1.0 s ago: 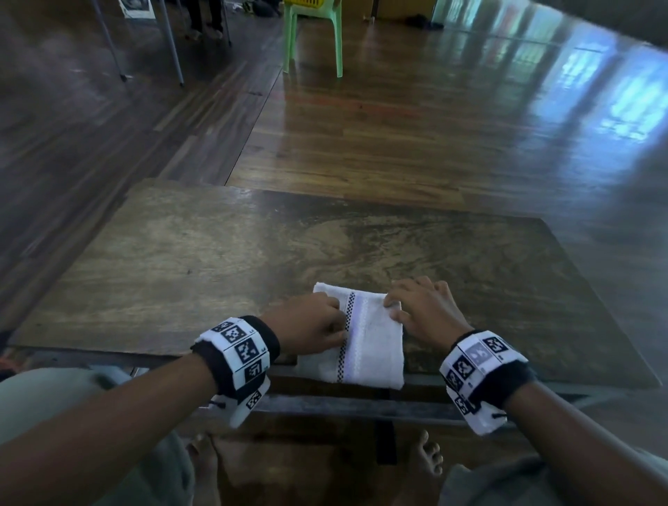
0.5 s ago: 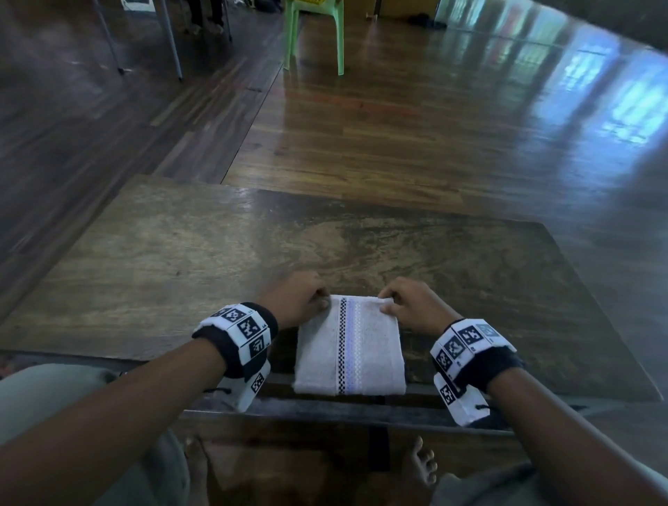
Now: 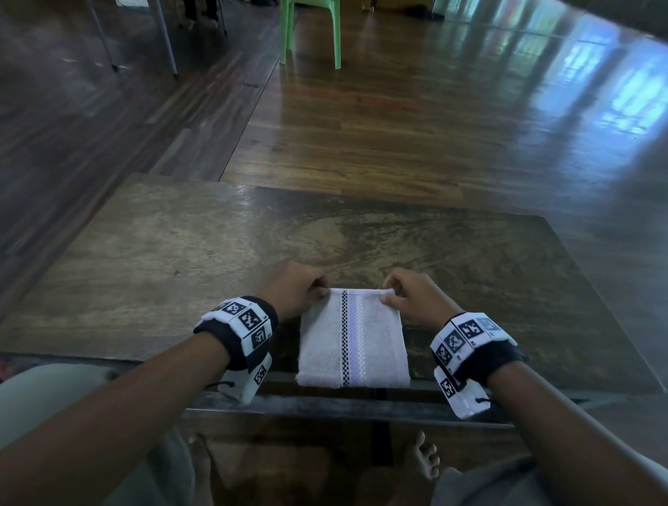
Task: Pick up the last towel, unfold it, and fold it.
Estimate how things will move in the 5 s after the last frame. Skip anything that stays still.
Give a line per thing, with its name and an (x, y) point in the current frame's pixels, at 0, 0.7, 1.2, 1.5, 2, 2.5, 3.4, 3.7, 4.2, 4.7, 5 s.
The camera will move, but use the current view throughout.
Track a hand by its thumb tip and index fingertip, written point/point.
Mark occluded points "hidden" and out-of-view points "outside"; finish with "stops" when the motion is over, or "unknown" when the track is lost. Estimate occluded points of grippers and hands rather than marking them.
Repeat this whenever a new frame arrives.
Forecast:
white towel with checkered stripe: (353, 337) (354, 334) (358, 334) (355, 334) (353, 334) (351, 334) (351, 333) (357, 340) (348, 328) (168, 232) outside
left hand: (324, 291)/(326, 294) (324, 283)/(321, 287) (345, 310)/(341, 294) (351, 325)/(333, 290) (332, 315)/(322, 283) (293, 305)/(288, 290) (315, 330)/(313, 311) (321, 331)/(310, 310) (300, 320)/(299, 304) outside/(17, 186) outside
right hand: (382, 297)/(385, 292) (386, 291)/(389, 288) (378, 315)/(380, 292) (367, 321)/(380, 292) (372, 322)/(383, 291) (420, 315)/(419, 304) (384, 321)/(384, 334) (390, 335)/(389, 338) (393, 319)/(393, 309) (261, 190)/(262, 184) outside

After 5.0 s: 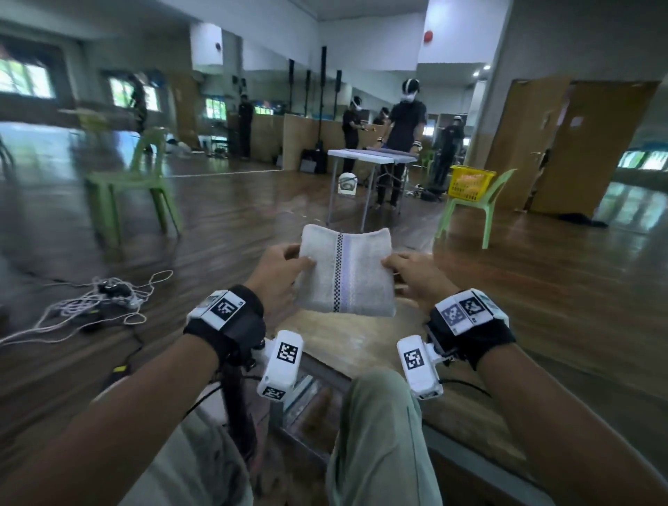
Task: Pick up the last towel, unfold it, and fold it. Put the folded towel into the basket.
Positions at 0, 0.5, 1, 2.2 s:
white towel with checkered stripe: (347, 271) (233, 276) (195, 349) (194, 408)
left hand: (314, 260)/(313, 251) (196, 269)/(197, 259) (158, 347)/(166, 338) (167, 409)/(163, 407)
right hand: (382, 261)/(378, 265) (268, 263)/(263, 268) (225, 335)/(220, 336) (214, 388)/(210, 393)

